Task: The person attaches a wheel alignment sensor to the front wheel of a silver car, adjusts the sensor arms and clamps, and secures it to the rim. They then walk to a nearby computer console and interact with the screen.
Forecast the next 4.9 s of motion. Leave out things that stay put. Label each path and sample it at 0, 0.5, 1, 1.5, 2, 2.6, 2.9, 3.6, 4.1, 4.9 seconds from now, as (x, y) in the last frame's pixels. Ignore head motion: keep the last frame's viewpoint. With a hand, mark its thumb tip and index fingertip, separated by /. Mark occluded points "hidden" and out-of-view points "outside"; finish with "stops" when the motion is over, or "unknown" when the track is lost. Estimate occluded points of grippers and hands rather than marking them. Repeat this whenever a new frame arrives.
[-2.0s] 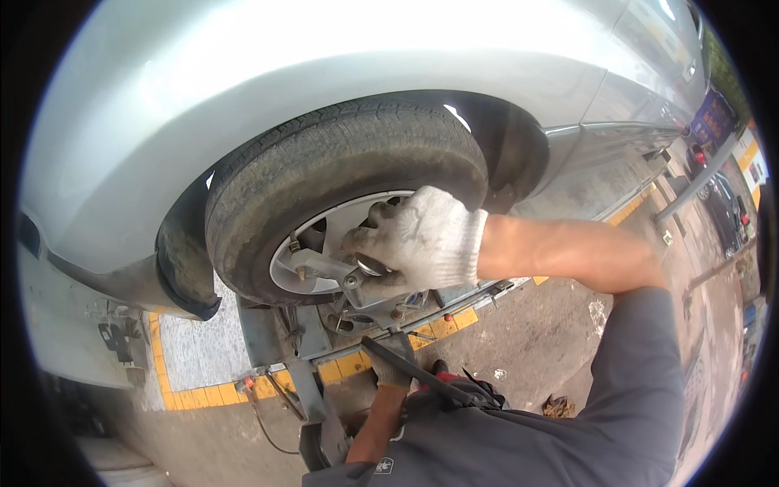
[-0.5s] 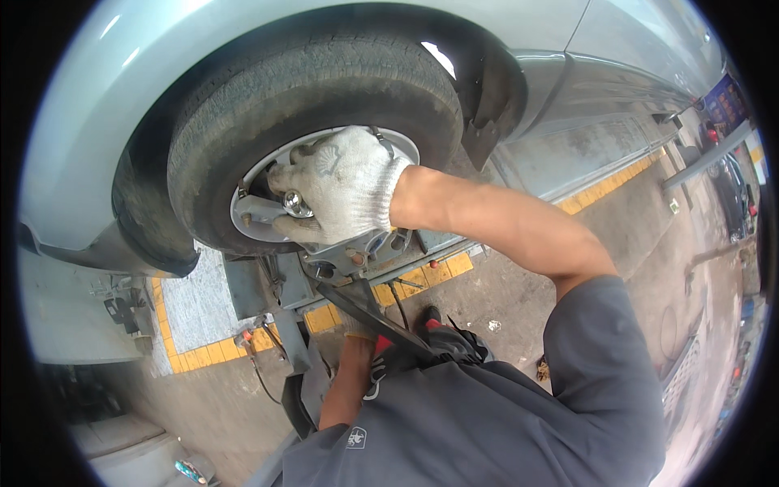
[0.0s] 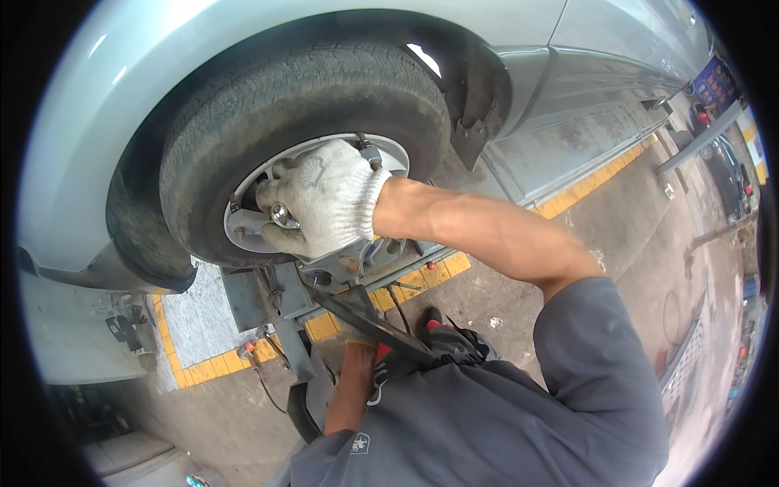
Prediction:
grey wheel alignment clamp with dotted target plate: (326, 268) (327, 272) (318, 264) (332, 241) (342, 231) (328, 243) (328, 244) (328, 240) (330, 241) (336, 229)
left hand: (364, 295)/(361, 291) (365, 293)/(361, 288) (298, 292)/(315, 279) (280, 253)/(286, 253) (264, 261)/(256, 250) (282, 234)/(277, 223) (276, 229)/(271, 218) (266, 232)/(259, 225) (272, 223)/(268, 221) (287, 284)/(283, 278)
right hand: (271, 232)/(281, 206) (267, 231)/(278, 208) (289, 238)/(284, 174) (352, 222)/(356, 235) (349, 219)/(353, 231) (364, 220)/(366, 229) (365, 220)/(367, 229) (359, 223)/(364, 231) (360, 223)/(366, 233) (367, 203)/(372, 189)

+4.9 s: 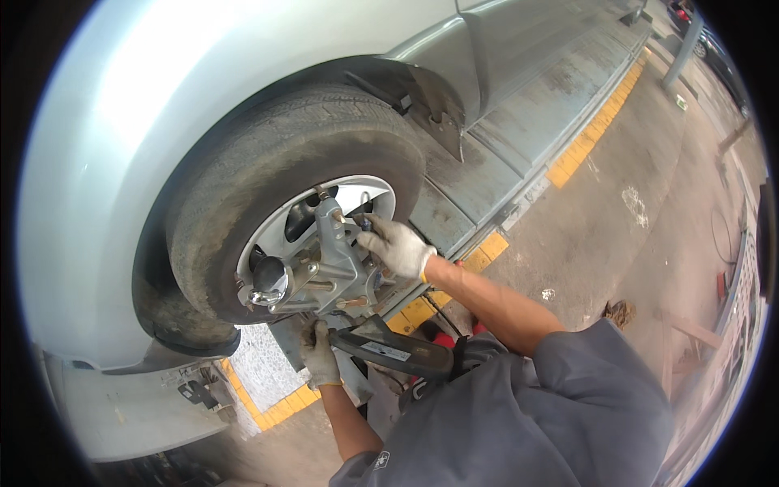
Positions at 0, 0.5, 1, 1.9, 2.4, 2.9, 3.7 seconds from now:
grey wheel alignment clamp with dotted target plate: (331, 275) (327, 280) (333, 277) (339, 301) stops
left hand: (319, 324)/(315, 318) (341, 331)/(340, 326) (358, 323)/(356, 316) (463, 412)/(461, 410) (492, 420)/(491, 419) (519, 424)/(519, 417) outside
right hand: (359, 236)/(365, 219) (343, 209)/(346, 221) (347, 217)/(350, 222) (274, 290)/(249, 227) (260, 303)/(247, 252) (258, 257)/(254, 198) outside

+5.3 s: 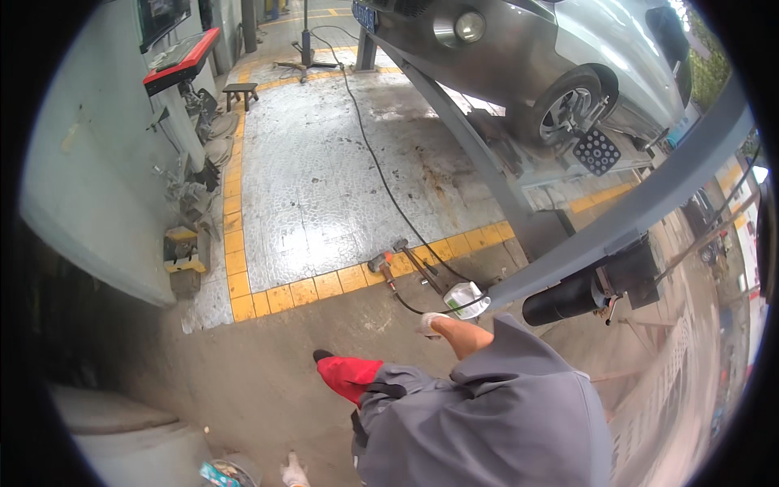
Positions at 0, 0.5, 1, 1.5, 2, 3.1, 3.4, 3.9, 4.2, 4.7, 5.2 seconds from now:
grey wheel alignment clamp with dotted target plate: (195, 201) (195, 201) (195, 201) (197, 207) (205, 205) (201, 286) (202, 295) (241, 392) (318, 460) (505, 440) (551, 375)
left hand: (286, 452)/(282, 452) (276, 424)/(281, 437) (192, 344)/(198, 348) (234, 323)/(240, 325) (244, 272)/(251, 274) (217, 348)/(225, 351) (331, 386)/(340, 387) (398, 314)/(396, 304) (422, 336)/(426, 322) (532, 424)/(526, 415) (576, 381)/(567, 374)
right hand: (414, 331)/(426, 336) (230, 261)/(238, 262) (175, 193)/(182, 182) (172, 186)/(172, 181) (182, 184)/(182, 184) (157, 277)/(158, 274) (186, 301)/(184, 295) (230, 407)/(227, 404) (336, 477)/(325, 472) (549, 452)/(532, 462) (606, 383)/(597, 390)

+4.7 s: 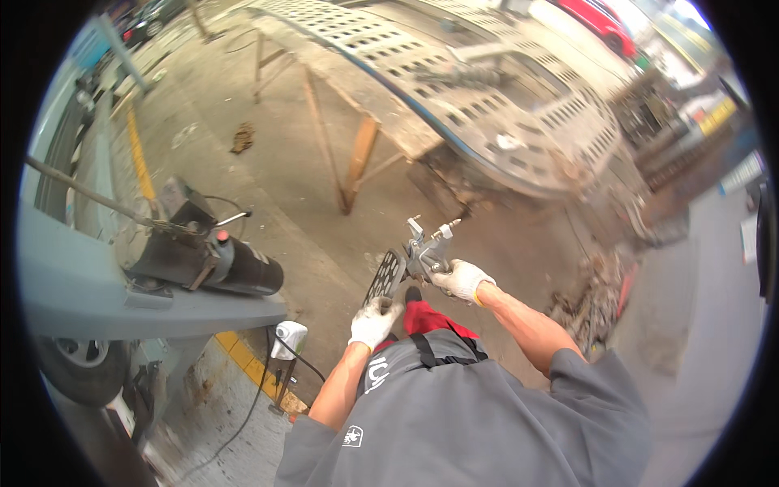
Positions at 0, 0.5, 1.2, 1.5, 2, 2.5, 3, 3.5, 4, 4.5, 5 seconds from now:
grey wheel alignment clamp with dotted target plate: (417, 262) (315, 185) (243, 161) (225, 152) (201, 105) (178, 100) (143, 96) (136, 85) (131, 80) (125, 79) (121, 79)
left hand: (400, 307)/(389, 303) (329, 235)/(322, 241) (252, 181)/(264, 170) (237, 167)/(244, 159) (208, 132)/(211, 129) (183, 116)/(184, 116) (149, 108)/(152, 108) (138, 99)/(141, 98) (134, 91)/(137, 89) (128, 91)/(131, 89) (121, 89)/(124, 89)
right hand: (436, 280)/(449, 283) (323, 191)/(335, 192) (247, 159)/(259, 156) (231, 149)/(241, 147) (181, 92)/(195, 101) (161, 102)/(169, 107) (136, 92)/(138, 98) (127, 83)/(125, 90) (125, 80)/(125, 84) (116, 79)/(121, 81) (111, 81)/(115, 83)

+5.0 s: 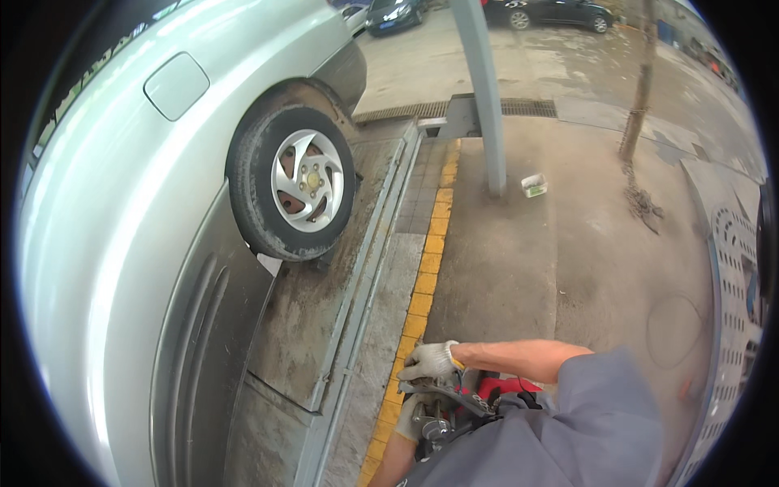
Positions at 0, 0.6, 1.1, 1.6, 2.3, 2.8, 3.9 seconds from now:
grey wheel alignment clamp with dotted target plate: (438, 405) (460, 318) (438, 264) (430, 238) (459, 225) (466, 231) (460, 232)
left hand: (426, 396)/(436, 392) (457, 325)/(462, 322) (439, 277)/(445, 273) (426, 252)/(428, 249) (454, 243)/(452, 238) stops
right hand: (399, 376)/(412, 381) (436, 282)/(449, 290) (429, 216)/(428, 218) (408, 215)/(400, 224) (426, 213)/(422, 223) (437, 219)/(439, 227) (437, 217)/(437, 227)

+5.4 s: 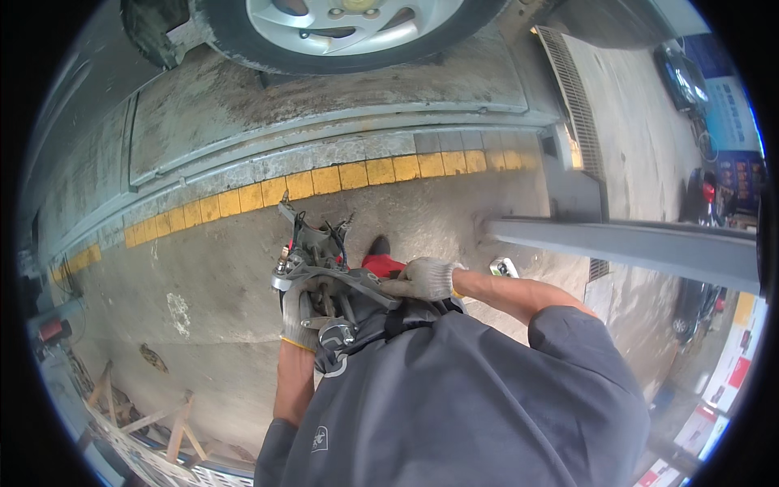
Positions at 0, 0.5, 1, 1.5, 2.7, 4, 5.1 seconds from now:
grey wheel alignment clamp with dotted target plate: (323, 280) (328, 278) (340, 285) (331, 282) (334, 284) (335, 293) (338, 285)
left hand: (315, 283)/(319, 267) (318, 275)/(328, 261) (335, 278)/(340, 270) (325, 279)/(334, 265) (319, 276)/(338, 265) (311, 264)/(335, 262) (309, 271)/(332, 267)
right hand: (380, 289)/(406, 295) (401, 303)/(403, 297) (404, 294)/(420, 310) (414, 307)/(409, 306) (427, 312)/(421, 300) (442, 283)/(434, 272) (426, 309)/(409, 301)

